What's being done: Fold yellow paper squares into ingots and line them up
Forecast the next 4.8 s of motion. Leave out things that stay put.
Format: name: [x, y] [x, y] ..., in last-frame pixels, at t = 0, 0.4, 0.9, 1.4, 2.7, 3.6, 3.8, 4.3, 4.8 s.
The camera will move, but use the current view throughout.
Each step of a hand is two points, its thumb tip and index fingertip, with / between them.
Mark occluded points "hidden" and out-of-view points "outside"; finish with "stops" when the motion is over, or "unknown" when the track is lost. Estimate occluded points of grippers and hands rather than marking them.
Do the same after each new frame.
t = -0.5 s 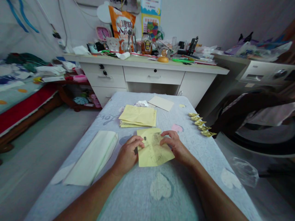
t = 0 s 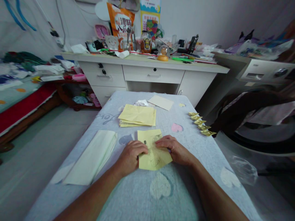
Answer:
yellow paper sheet: [153, 150] [151, 144] stops
left hand: [145, 156]/[149, 156] [144, 153]/[146, 148] [143, 148]/[141, 131] [143, 149]/[146, 137] [146, 150]/[149, 148] [142, 147]/[146, 143] stops
right hand: [159, 155]/[155, 149] [161, 148]/[160, 152] [162, 144]/[162, 132] [161, 144]/[162, 132] [161, 145]/[158, 148] [162, 143]/[164, 132] stops

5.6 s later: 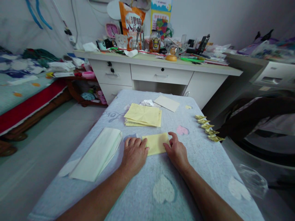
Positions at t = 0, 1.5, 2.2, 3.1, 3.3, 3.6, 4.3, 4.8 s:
left hand: [147, 147]/[148, 141] [144, 154]/[146, 141] [142, 154]/[145, 140] [144, 145]/[141, 135] [146, 146]/[143, 136] [146, 147]/[146, 139] [152, 144]/[148, 135] [143, 139]/[143, 130]
right hand: [166, 143]/[168, 134] [157, 150]/[157, 146] [162, 149]/[171, 136] [158, 157]/[156, 147] [158, 156]/[157, 146] [162, 144]/[167, 130] [169, 140]/[170, 141] [167, 143]/[168, 139]

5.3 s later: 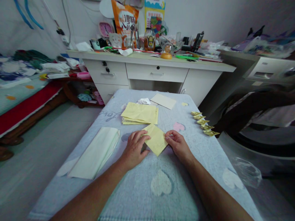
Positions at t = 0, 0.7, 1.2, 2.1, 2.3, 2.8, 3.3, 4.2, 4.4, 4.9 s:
left hand: [146, 149]/[150, 140] [143, 148]/[146, 150] [138, 151]/[145, 149] [144, 151]/[145, 152] [145, 149]/[145, 151] [145, 150]/[144, 150] [145, 148]/[145, 149] [145, 149]/[153, 147] [145, 150]/[155, 147] [149, 150]/[154, 146]
right hand: [165, 137]/[166, 137] [156, 159]/[151, 147] [155, 155]/[154, 155] [155, 149]/[159, 153] [156, 149]/[159, 152] [156, 148]/[160, 151] [156, 148]/[159, 151] [157, 147]/[160, 150] [157, 147]/[159, 145] [150, 148]/[158, 141]

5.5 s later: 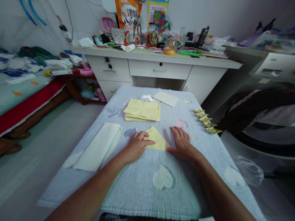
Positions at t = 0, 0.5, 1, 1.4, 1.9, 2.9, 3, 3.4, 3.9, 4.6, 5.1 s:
yellow paper sheet: [156, 139] [152, 139] [155, 135] [159, 133] [155, 140] [154, 149] [155, 148] [157, 146] [154, 155] [152, 146] [154, 140]
left hand: [145, 146]/[155, 143] [142, 147]/[147, 126] [150, 145]/[138, 120] [152, 138]/[150, 140] [148, 136]/[145, 135] [150, 138]/[149, 130] [152, 140]/[150, 131] [149, 144]/[150, 137] [148, 140]/[150, 140] [149, 138]/[147, 125] [152, 138]/[151, 129]
right hand: [168, 149]/[170, 129] [155, 149]/[159, 131] [160, 142]/[160, 141] [160, 141]/[158, 132] [158, 145]/[153, 138] [159, 140]/[162, 139] [160, 139]/[164, 139] [163, 138]/[165, 135] [161, 142]/[159, 141] [160, 141]/[159, 142] [164, 139]/[165, 127]

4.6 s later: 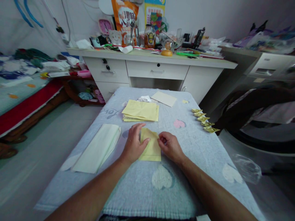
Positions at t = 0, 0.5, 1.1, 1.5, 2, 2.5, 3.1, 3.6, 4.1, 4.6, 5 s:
yellow paper sheet: [151, 146] [152, 140] [152, 133] [154, 135] stops
left hand: [147, 138]/[146, 125] [150, 138]/[149, 129] [140, 130]/[136, 120] [150, 146]/[152, 144] [146, 145]/[148, 147] [147, 145]/[147, 147] stops
right hand: [159, 141]/[158, 142] [162, 139]/[163, 127] [166, 140]/[161, 139] [161, 148]/[157, 148] [156, 150]/[157, 152] [157, 145]/[160, 148] [159, 144]/[161, 146] stops

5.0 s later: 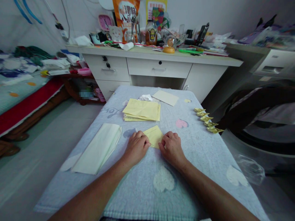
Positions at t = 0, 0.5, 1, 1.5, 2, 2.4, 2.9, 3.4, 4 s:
left hand: [148, 144]/[149, 145] [147, 143]/[148, 141] [148, 143]/[145, 142] [148, 144]/[146, 142] [147, 144]/[145, 142] [147, 143]/[145, 131] [149, 145]/[146, 127] [149, 144]/[145, 122] [151, 137]/[149, 139]
right hand: [161, 143]/[162, 145] [159, 151]/[151, 150] [157, 154]/[149, 148] [157, 157]/[154, 151] [168, 161]/[163, 155] [166, 145]/[166, 145] [155, 145]/[160, 134] [159, 143]/[165, 123] [159, 140]/[155, 132]

